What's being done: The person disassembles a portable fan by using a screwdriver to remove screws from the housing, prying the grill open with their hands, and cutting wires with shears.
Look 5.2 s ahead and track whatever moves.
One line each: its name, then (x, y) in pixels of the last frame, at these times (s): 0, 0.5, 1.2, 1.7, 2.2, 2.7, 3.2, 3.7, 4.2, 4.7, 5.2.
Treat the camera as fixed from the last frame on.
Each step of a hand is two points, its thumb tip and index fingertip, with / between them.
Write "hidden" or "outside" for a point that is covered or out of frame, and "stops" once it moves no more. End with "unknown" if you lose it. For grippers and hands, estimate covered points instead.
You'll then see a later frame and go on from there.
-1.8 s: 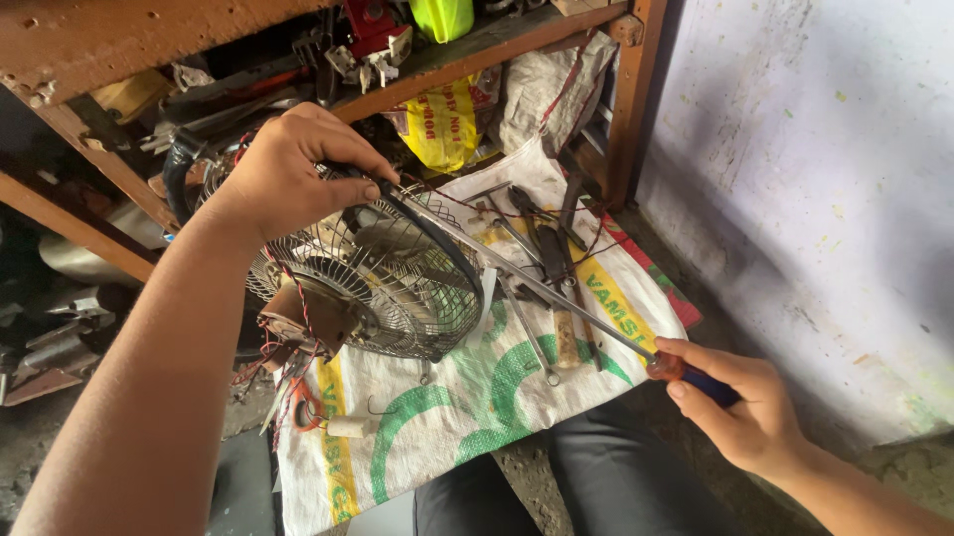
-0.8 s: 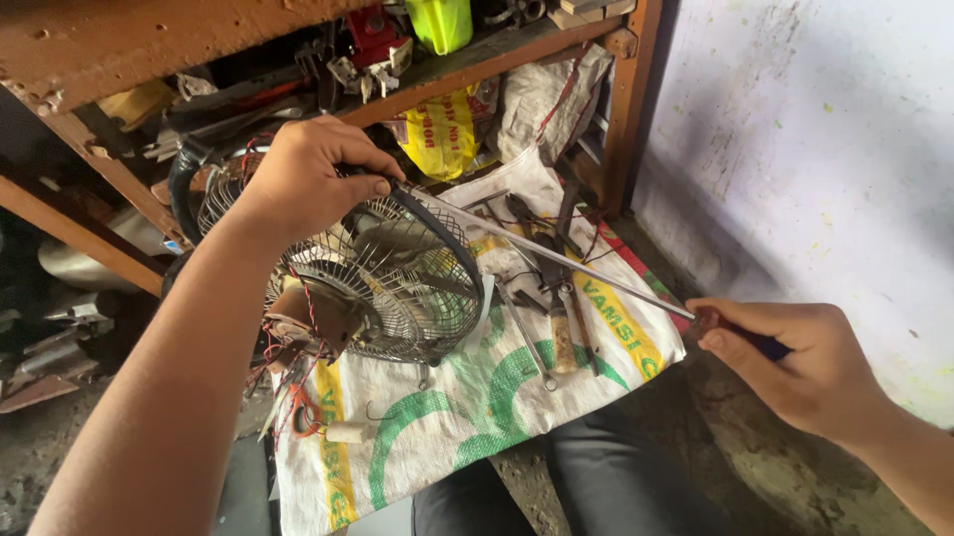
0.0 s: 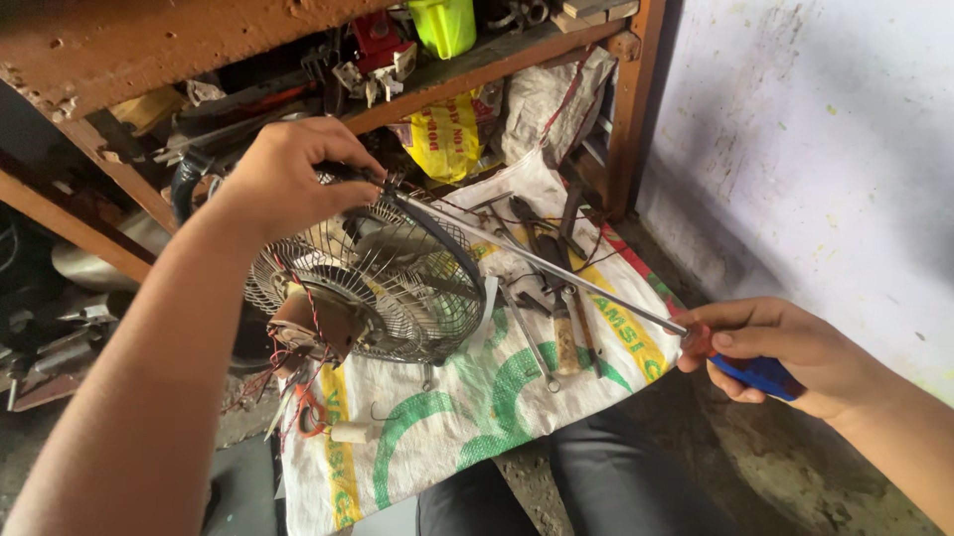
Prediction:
long screwdriver with blue and red handle: (605, 295) (608, 289) (601, 289) (590, 284) (596, 290) (580, 276) (576, 278) (578, 281) stops
left hand: (371, 197)/(377, 173) (371, 188)/(384, 169) (373, 189)/(386, 167) (374, 190)/(385, 165) (368, 190)/(378, 168) (365, 192)/(376, 169) (362, 190)/(375, 170) (376, 202)/(378, 174) (377, 200)/(380, 174) (377, 199)/(382, 173) (378, 198)/(363, 159)
right hand: (728, 342)/(686, 326) (720, 325)/(684, 315) (710, 330)/(674, 319) (696, 345)/(673, 320) (724, 348)/(692, 306) (696, 327)/(672, 308) (689, 338)/(669, 316) (689, 347)/(672, 322) (687, 347)/(666, 324) (695, 339)/(667, 331) (695, 343)/(660, 338)

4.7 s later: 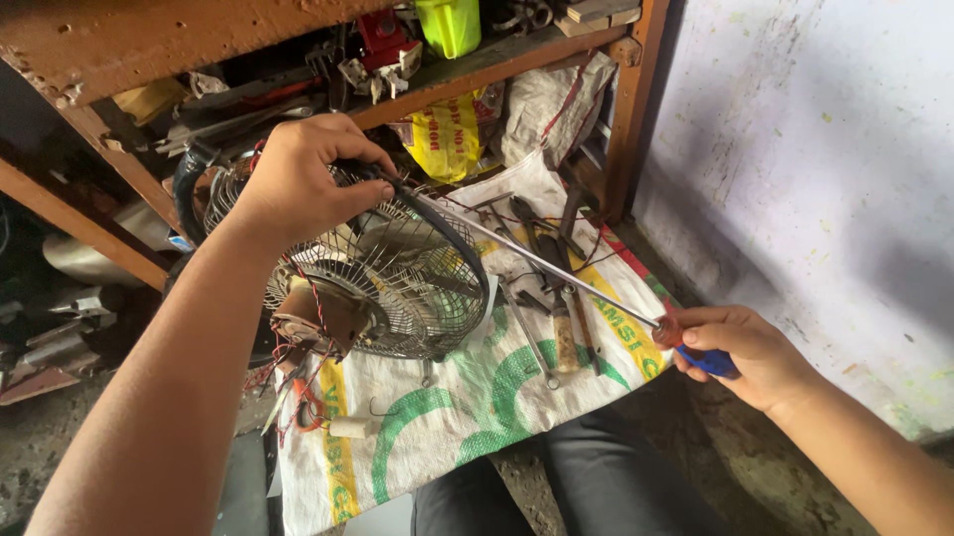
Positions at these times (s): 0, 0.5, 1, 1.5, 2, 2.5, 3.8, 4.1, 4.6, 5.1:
long screwdriver with blue and red handle: (578, 281) (578, 287) (576, 288) (579, 290) (588, 281) (573, 264) (558, 226) (551, 228) stops
left hand: (384, 194)/(389, 168) (385, 193)/(370, 154) (380, 189)/(373, 157) (383, 183)/(382, 163) (380, 185)/(380, 165) (379, 186)/(380, 166) (394, 201)/(382, 179) (401, 195)/(391, 161) (411, 193)/(387, 172) (408, 193)/(388, 175)
right hand: (695, 338)/(667, 330) (695, 342)/(660, 337) (694, 344)/(662, 337) (704, 339)/(664, 330) (711, 327)/(671, 315) (693, 303)/(660, 297) (589, 268)/(597, 239) (581, 267)/(589, 243) (579, 268)/(585, 253) (580, 267)/(585, 251)

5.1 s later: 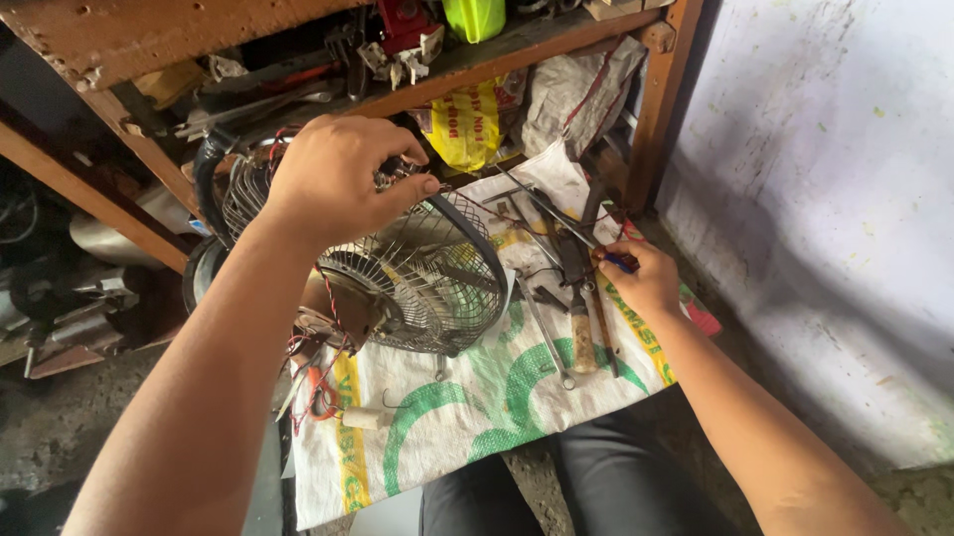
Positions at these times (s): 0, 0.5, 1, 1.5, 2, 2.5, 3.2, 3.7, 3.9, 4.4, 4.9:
black portable fan with metal blades: (370, 274) (365, 277) (365, 274) (363, 279) (366, 279) (367, 283) (413, 273) (392, 255) (393, 250) (371, 222) (344, 224)
round wire front fan grill: (428, 246) (427, 252) (423, 250) (425, 253) (427, 226) (447, 243) (502, 217) (470, 188) (471, 190) (532, 188) (558, 242)
left hand: (431, 186)/(411, 167) (429, 192)/(409, 174) (427, 198)/(398, 180) (429, 212)/(411, 196) (435, 249)/(396, 226) (428, 248)/(385, 236) (328, 33)/(264, 58) (376, 78)/outside (385, 123)/(259, 47) (296, 108)/(251, 44) (173, 124)/(181, 89)
right hand: (602, 264)/(608, 248) (603, 260)/(614, 236) (479, 216)/(451, 177) (451, 204)/(446, 200) (464, 223)/(474, 192) (465, 246)/(463, 216) (421, 136)/(425, 82) (370, 64)/(360, 56) (362, 64)/(357, 62) (533, 28)/(530, 50) (663, 143)/(656, 140)

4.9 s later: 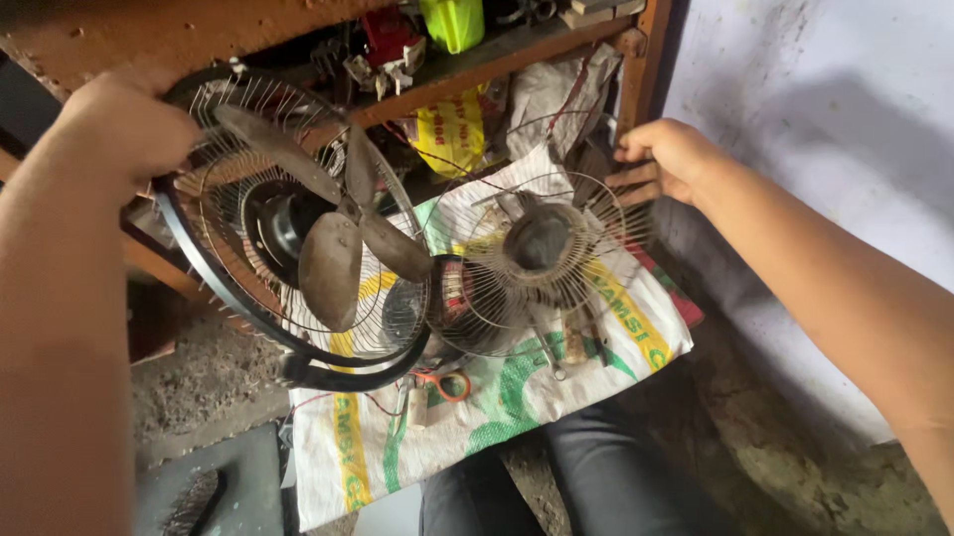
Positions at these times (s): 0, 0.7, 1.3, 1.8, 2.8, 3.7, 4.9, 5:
black portable fan with metal blades: (337, 226) (328, 241) (312, 242) (299, 236) (297, 237) (314, 238) stops
round wire front fan grill: (540, 241) (554, 262) (528, 244) (500, 231) stops
orange-handled scissors: (434, 380) (434, 380) (434, 380) (441, 380) (548, 280) (536, 306) (523, 308) (488, 296)
left hand: (178, 135)/(185, 104) (156, 167)/(149, 110) (142, 182)/(125, 137) (115, 171)/(95, 121) (134, 168)/(107, 141) (154, 175)/(131, 136) (142, 159)/(120, 139) (145, 160)/(125, 141)
right hand: (631, 146)/(625, 144) (634, 186)/(634, 165) (571, 230)/(569, 217) (470, 405)/(468, 385) (580, 252)/(577, 255) (565, 324)/(592, 321) (577, 343)/(564, 336) (534, 324)/(526, 325)

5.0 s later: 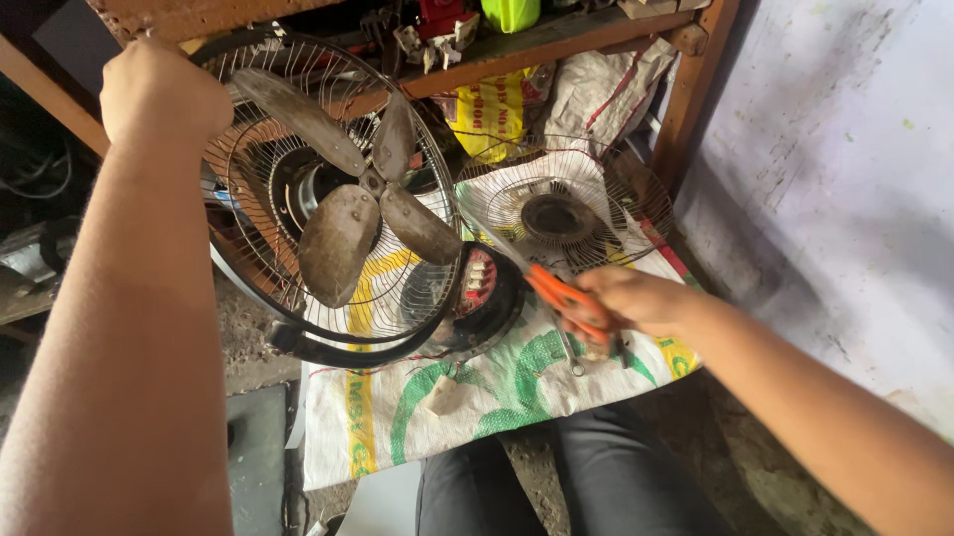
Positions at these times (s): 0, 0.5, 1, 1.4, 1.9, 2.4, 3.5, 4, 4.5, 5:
black portable fan with metal blades: (359, 199) (360, 201) (358, 202) (356, 200) (356, 202) (372, 210) (403, 215) (394, 209) (391, 207) (388, 204)
orange-handled scissors: (537, 278) (506, 279) (504, 281) (492, 270) (483, 252) (495, 267) (481, 254) (492, 249) (503, 263) (498, 252)
left hand: (197, 106)/(179, 85) (200, 109)/(182, 85) (197, 107)/(181, 87) (196, 118)/(182, 69) (204, 118)/(184, 63) (315, 108)/(291, 19) (342, 106)/(358, 28) (298, 123)/(339, 52) (310, 123)/(332, 57) (310, 124)/(332, 61)
right hand: (572, 313)/(562, 314) (515, 288)/(520, 311) (516, 286)/(513, 311) (495, 278)/(500, 304) (482, 264)/(493, 281) (494, 281)/(504, 294) (477, 285)/(520, 289) (492, 282)/(528, 281) (506, 284)/(530, 301) (499, 283)/(526, 284)

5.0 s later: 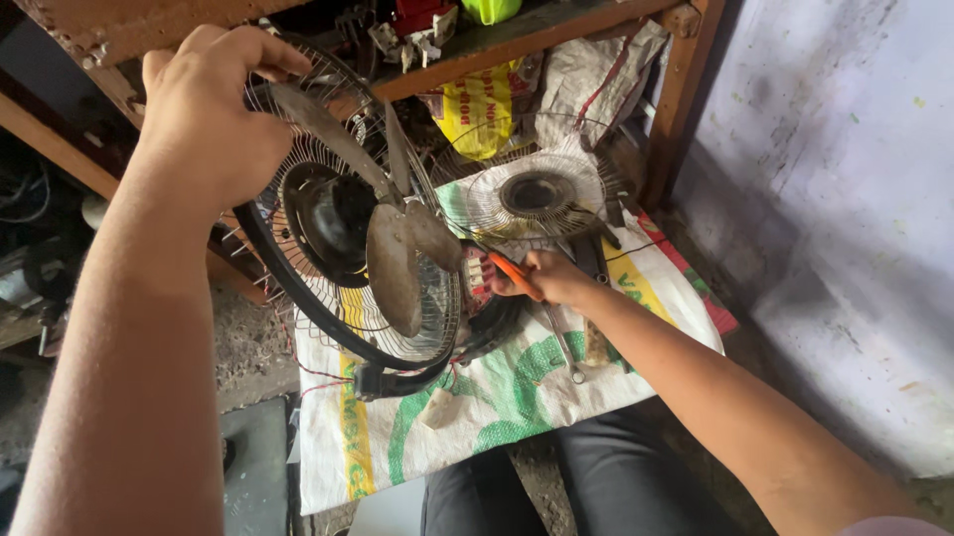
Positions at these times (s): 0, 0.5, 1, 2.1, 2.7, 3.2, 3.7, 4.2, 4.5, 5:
black portable fan with metal blades: (370, 217) (371, 218) (370, 223) (388, 220) (392, 216) (355, 228) (361, 226) stops
round wire front fan grill: (534, 194) (534, 194) (534, 194) (534, 194) (555, 184) (539, 166) (554, 183) stops
orange-handled scissors: (492, 256) (501, 265) (502, 265) (545, 246) (512, 205) (562, 243) (525, 261) (514, 269) (514, 269) (500, 268)
left hand: (280, 138)/(299, 70) (285, 141)/(294, 73) (278, 150)/(290, 79) (308, 137)/(315, 59) (320, 133)/(319, 53) (235, 160)/(238, 73) (240, 160)/(243, 79) (249, 147)/(250, 77) (257, 154)/(266, 85) (258, 150)/(262, 84)
right hand: (494, 288)/(523, 287) (507, 303)/(532, 288) (506, 302)/(524, 280) (551, 251)/(549, 279) (499, 229)/(519, 236) (539, 253)/(550, 273) (521, 293)/(536, 294) (522, 276)/(524, 304) (520, 276)/(524, 304) (504, 267)/(512, 300)

